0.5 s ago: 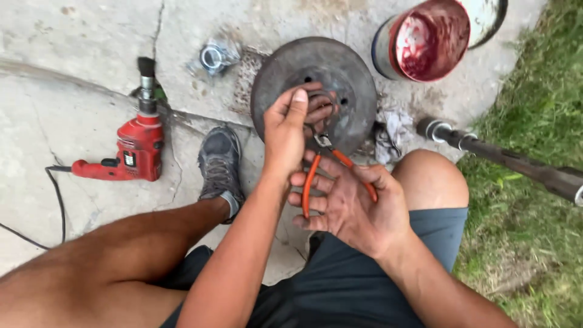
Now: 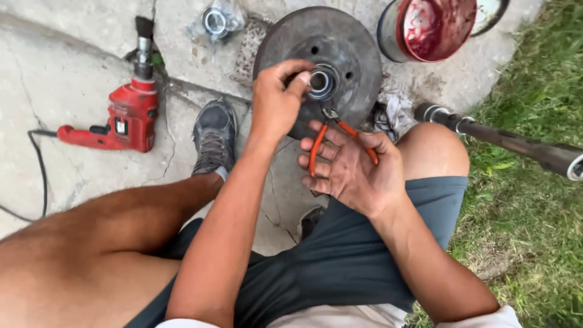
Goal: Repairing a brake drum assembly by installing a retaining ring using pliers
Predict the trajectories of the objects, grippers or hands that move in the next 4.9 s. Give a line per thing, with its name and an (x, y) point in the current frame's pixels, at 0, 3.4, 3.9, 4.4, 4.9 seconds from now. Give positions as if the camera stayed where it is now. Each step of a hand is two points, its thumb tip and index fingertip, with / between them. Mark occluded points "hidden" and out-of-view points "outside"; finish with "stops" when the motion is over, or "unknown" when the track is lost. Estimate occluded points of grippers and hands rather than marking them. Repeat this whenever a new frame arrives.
orange-handled pliers: (332, 119) (397, 80) (375, 69) (370, 69) (367, 69)
metal retaining ring: (302, 80) hidden (343, 82) stops
left hand: (306, 73)/(315, 66) (351, 64)/(357, 67) (336, 64)/(352, 57) (333, 64)/(348, 58) (336, 65)/(350, 61)
right hand: (360, 137)/(311, 125) (428, 73)/(430, 29) (410, 95)/(450, 15) (399, 102)/(438, 11) (395, 101)/(430, 3)

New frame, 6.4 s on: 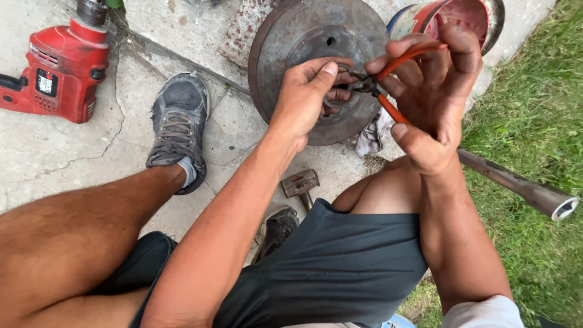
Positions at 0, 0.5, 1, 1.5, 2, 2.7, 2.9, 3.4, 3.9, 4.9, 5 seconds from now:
right hand: (395, 126)/(446, 37) (410, 116)/(481, 36) (416, 110)/(481, 30) (402, 114)/(465, 26) (400, 117)/(443, 32) (414, 103)/(468, 15) (418, 95)/(462, 15) (416, 106)/(468, 29) (411, 104)/(453, 11) (400, 96)/(429, 6) (400, 92)/(432, 3)

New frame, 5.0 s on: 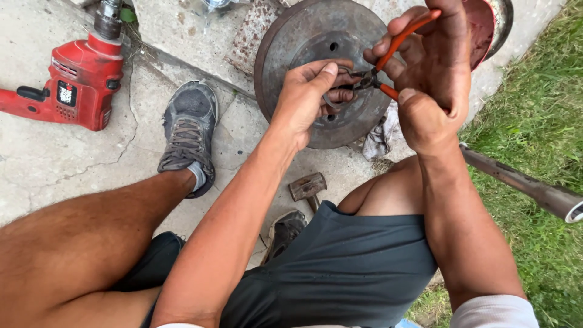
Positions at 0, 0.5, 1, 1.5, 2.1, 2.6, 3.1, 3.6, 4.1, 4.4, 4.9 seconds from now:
orange-handled pliers: (374, 79) (378, 78) (380, 76) (390, 78) (406, 81) (406, 81) (386, 79) (383, 81) (378, 81) (380, 85) (379, 86)
right hand: (401, 92)/(430, 4) (412, 95)/(461, 0) (416, 79)/outside (422, 96)/(487, 14) (443, 93)/(503, 19) (442, 105)/(512, 23) (414, 96)/(491, 9) (409, 96)/(481, 10) (399, 102)/(458, 5) (411, 102)/outside (403, 105)/(460, 1)

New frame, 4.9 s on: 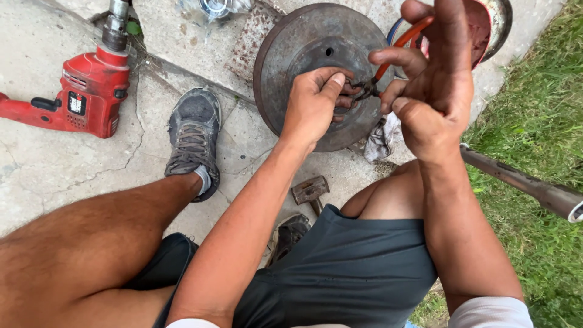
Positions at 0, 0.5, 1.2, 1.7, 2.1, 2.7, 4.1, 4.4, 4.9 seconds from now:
left hand: (341, 76)/(353, 78) (340, 76)/(353, 76) (331, 70)/(345, 71) (333, 72)/(349, 72) (331, 69)/(347, 70) stops
right hand: (398, 105)/(448, 1) (393, 105)/(445, 2) (394, 104)/(428, 3) (378, 105)/(418, 9) (377, 115)/(414, 21) (387, 107)/(433, 32) (382, 105)/(412, 14) (387, 96)/(411, 25) (402, 100)/(447, 18)

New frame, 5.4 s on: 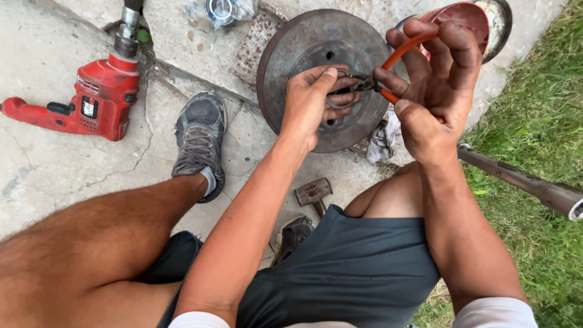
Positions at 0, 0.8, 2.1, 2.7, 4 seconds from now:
orange-handled pliers: (374, 82) (370, 85) (401, 97) (384, 78) hidden
metal retaining ring: (340, 90) (338, 90) (328, 86) (307, 82) hidden
left hand: (334, 68)/(348, 68) (333, 71)/(347, 68) (336, 79)/(338, 68) (318, 88)/(319, 61) (361, 126)/(363, 86)
right hand: (398, 101)/(447, 34) (387, 106)/(427, 12) (419, 114)/(462, 39) (366, 84)/(363, 75) (470, 101)/(481, 74)

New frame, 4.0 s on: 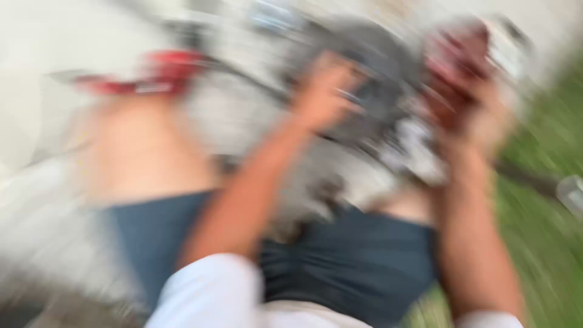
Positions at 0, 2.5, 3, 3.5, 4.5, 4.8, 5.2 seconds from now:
orange-handled pliers: hidden hidden hidden hidden (364, 50) (372, 58) (370, 54)
left hand: (361, 113)/(363, 76) outside unknown

